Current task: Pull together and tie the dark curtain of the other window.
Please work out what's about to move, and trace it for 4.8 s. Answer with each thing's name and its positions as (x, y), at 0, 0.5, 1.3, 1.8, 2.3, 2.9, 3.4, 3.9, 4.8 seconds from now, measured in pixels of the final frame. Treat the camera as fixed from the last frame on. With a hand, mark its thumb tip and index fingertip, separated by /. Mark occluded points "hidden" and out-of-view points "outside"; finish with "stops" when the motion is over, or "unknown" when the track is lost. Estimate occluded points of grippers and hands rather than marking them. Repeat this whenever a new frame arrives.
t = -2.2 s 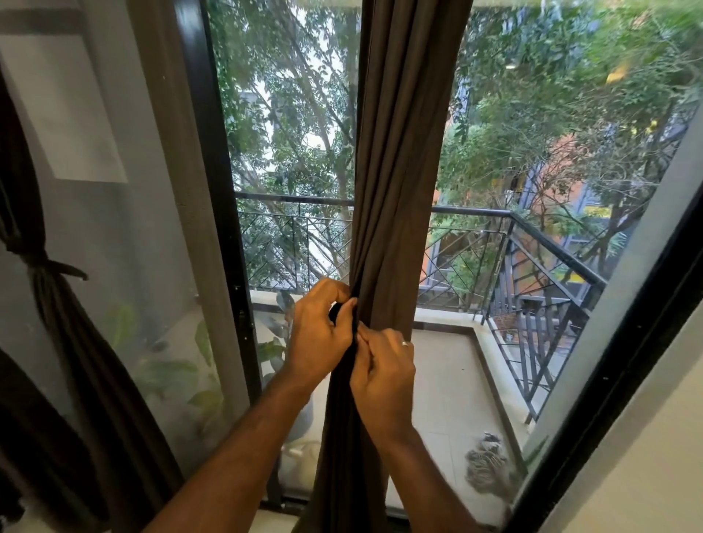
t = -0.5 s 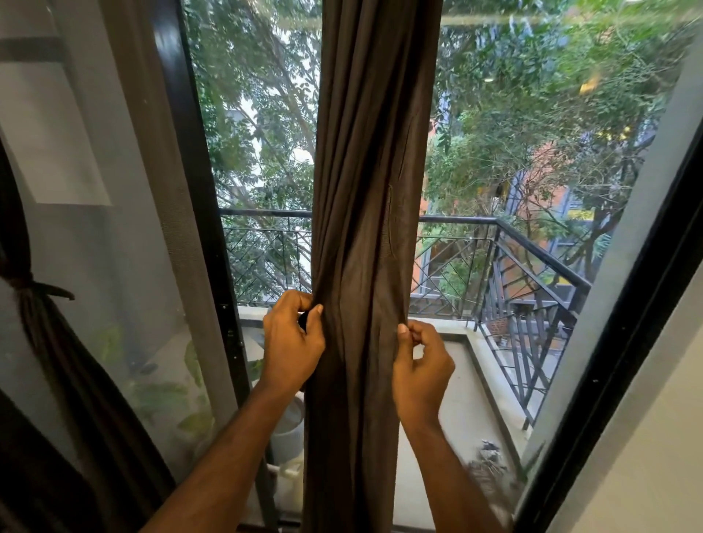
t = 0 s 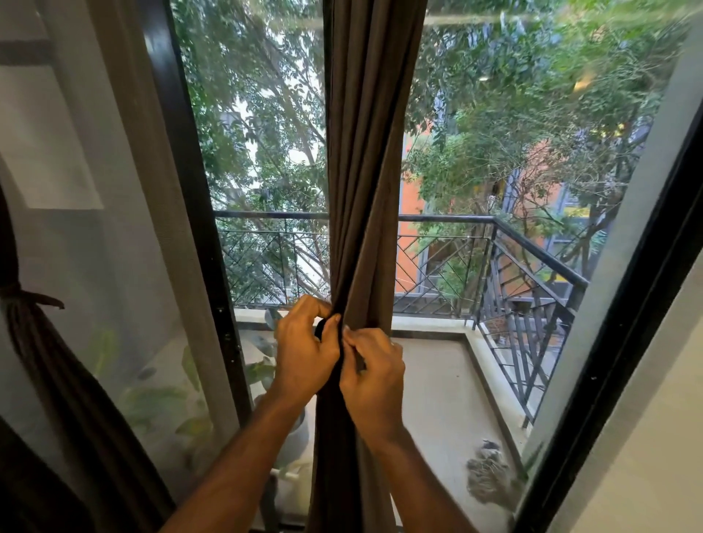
dark brown curtain: (362, 264) (368, 263) (366, 262) (375, 264) (377, 263) (362, 269) (360, 265) stops
dark brown fabric tieback: (320, 327) (307, 332) (316, 329) (310, 377) (302, 384) (316, 395) hidden hidden hidden
left hand: (329, 315)/(329, 322) (321, 312)/(318, 322) (327, 313)/(322, 325) (347, 319)/(335, 326) (334, 313)/(319, 326) (333, 319)/(328, 334) (332, 322)/(324, 334) (312, 315)/(305, 329) (335, 320)/(325, 337)
right hand: (347, 342)/(340, 336) (371, 321)/(377, 305) (344, 335)/(342, 316) (337, 359)/(330, 331) (402, 320)/(411, 307) (342, 350)/(336, 333) (343, 359)/(332, 350) (397, 327)/(395, 328) (337, 348)/(332, 330)

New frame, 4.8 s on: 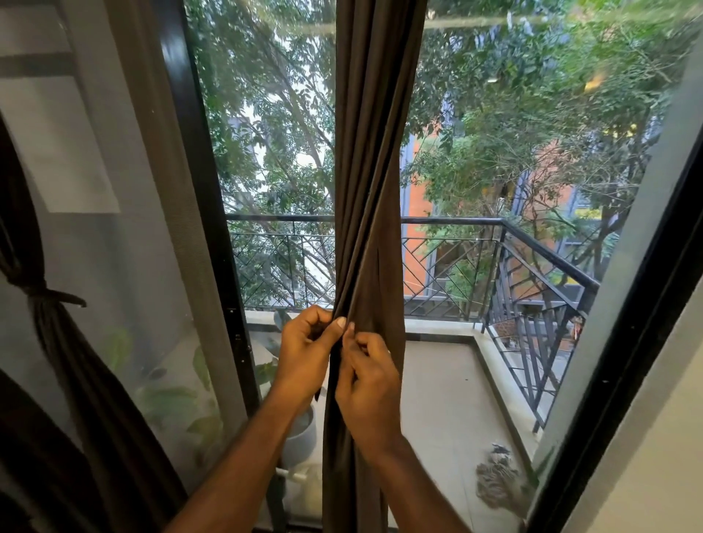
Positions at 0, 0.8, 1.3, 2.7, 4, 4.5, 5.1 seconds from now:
dark brown curtain: (369, 264) (362, 264) (354, 270) (332, 270) (346, 269) (336, 271) (336, 277)
dark brown fabric tieback: hidden hidden hidden (365, 372) (344, 354) (326, 355) (329, 346)
left hand: (344, 320)/(334, 336) (330, 314)/(318, 328) (339, 325)/(341, 333) (322, 333)/(327, 325) (333, 318)/(324, 332) (328, 331)/(321, 337) (339, 343)/(322, 344)
right hand: (346, 347)/(341, 330) (397, 339)/(395, 342) (343, 356)/(333, 354) (349, 350)/(348, 328) (344, 349)/(340, 355) (310, 370)/(319, 390) (322, 374)/(315, 381)

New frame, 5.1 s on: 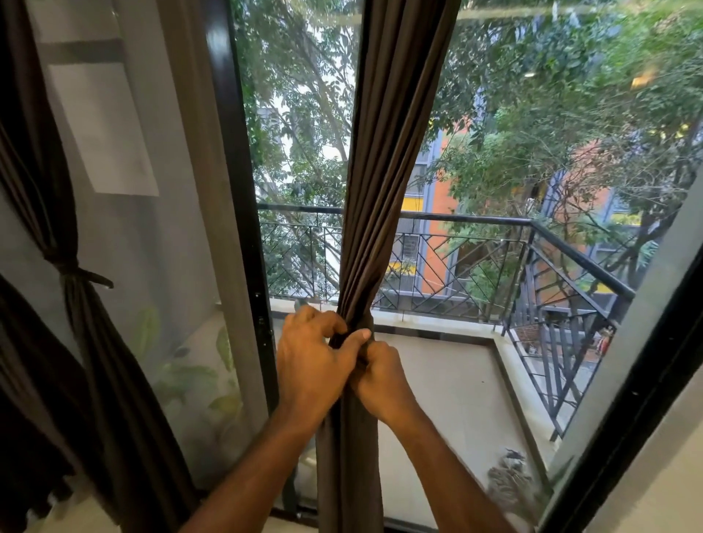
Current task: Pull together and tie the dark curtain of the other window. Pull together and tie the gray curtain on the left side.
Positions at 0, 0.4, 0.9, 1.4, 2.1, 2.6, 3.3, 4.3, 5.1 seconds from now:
dark brown curtain: (364, 266) (355, 270) (373, 272) (370, 274) (366, 270) (358, 269) (371, 267) (373, 270) (433, 254)
dark brown fabric tieback: (354, 333) (354, 330) (369, 345) (359, 323) (354, 330) (355, 328) (357, 325) (367, 301) (421, 282)
left hand: (364, 331)/(347, 330) (347, 322)/(348, 325) (366, 340)/(357, 355) (362, 338)/(353, 354) (360, 335)/(348, 326) (345, 312)/(345, 330) (347, 322)/(356, 315) (335, 269)/(344, 282) (528, 243)/(508, 265)
right hand: (345, 360)/(338, 366) (338, 366)/(330, 366) (367, 373)/(355, 373) (361, 333)/(378, 318) (367, 332)/(362, 333) (369, 316)/(368, 345) (368, 318)/(366, 344) (390, 314)/(402, 337) (527, 285)/(530, 290)

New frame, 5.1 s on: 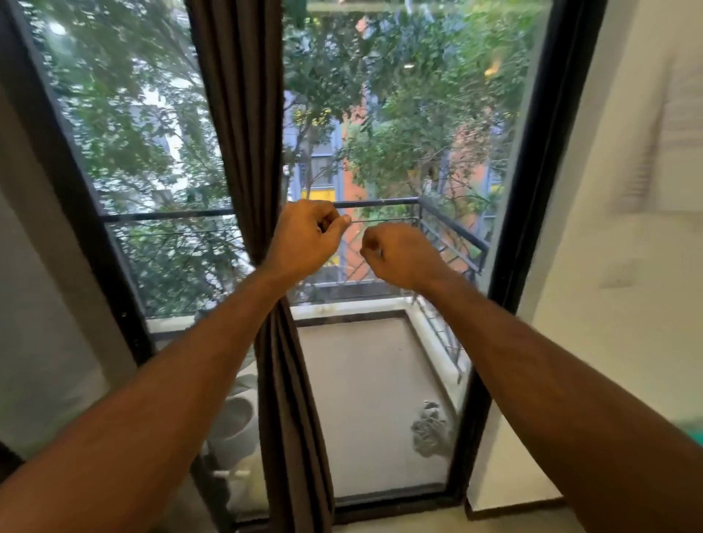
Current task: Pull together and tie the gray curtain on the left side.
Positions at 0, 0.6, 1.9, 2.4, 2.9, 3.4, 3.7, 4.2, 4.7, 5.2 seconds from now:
left hand: (346, 214)/(332, 236) (679, 151)/(664, 150) outside outside outside outside outside outside outside outside
right hand: (363, 251)/(368, 256) outside unknown

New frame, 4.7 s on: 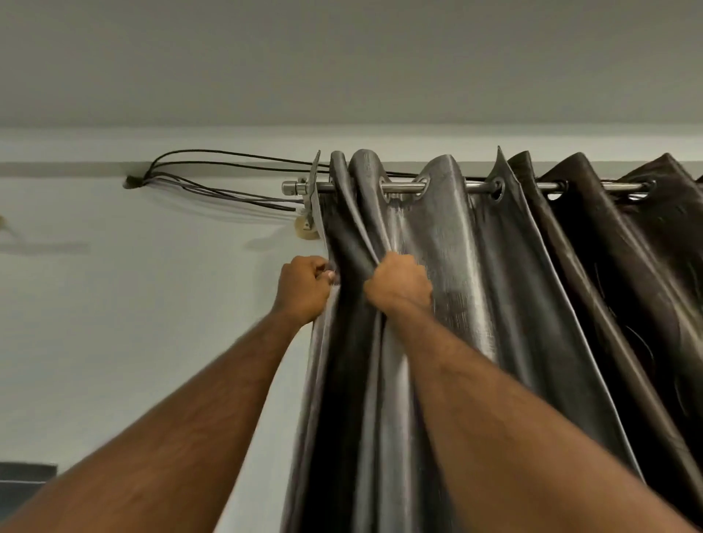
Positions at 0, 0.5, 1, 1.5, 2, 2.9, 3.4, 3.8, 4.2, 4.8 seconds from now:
gray eyelet curtain: (428, 368) (417, 365) (431, 365) (399, 346) (419, 363) (401, 363) (426, 360) (415, 363) (352, 363) (401, 364)
left hand: (328, 274)/(327, 286) (304, 280)/(304, 294) (331, 284)/(330, 290) (307, 277)/(314, 277) (354, 274)/(327, 265) (333, 281)/(336, 278) (340, 275)/(332, 289) (338, 269)/(330, 282) (334, 267)/(333, 285) (345, 294)/(343, 285)
right hand: (378, 280)/(385, 273) (396, 276)/(402, 275) (371, 268)/(386, 265) (315, 255)/(313, 259) (363, 243)/(370, 251) (324, 261)/(321, 269) (415, 259)/(459, 239) (433, 272)/(434, 267) (339, 259)/(341, 261) (447, 266)/(451, 255)

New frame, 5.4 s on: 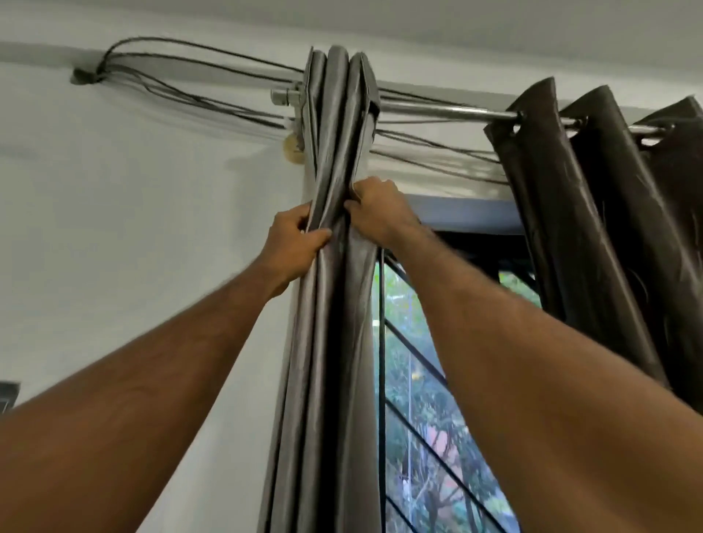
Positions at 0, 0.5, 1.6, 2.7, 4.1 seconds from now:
gray eyelet curtain: (332, 313) (324, 512) outside outside outside
left hand: (325, 236)/(333, 212) (299, 411)/(313, 417) outside outside outside
right hand: (346, 203)/(354, 209) (337, 411)/(336, 376) outside outside unknown

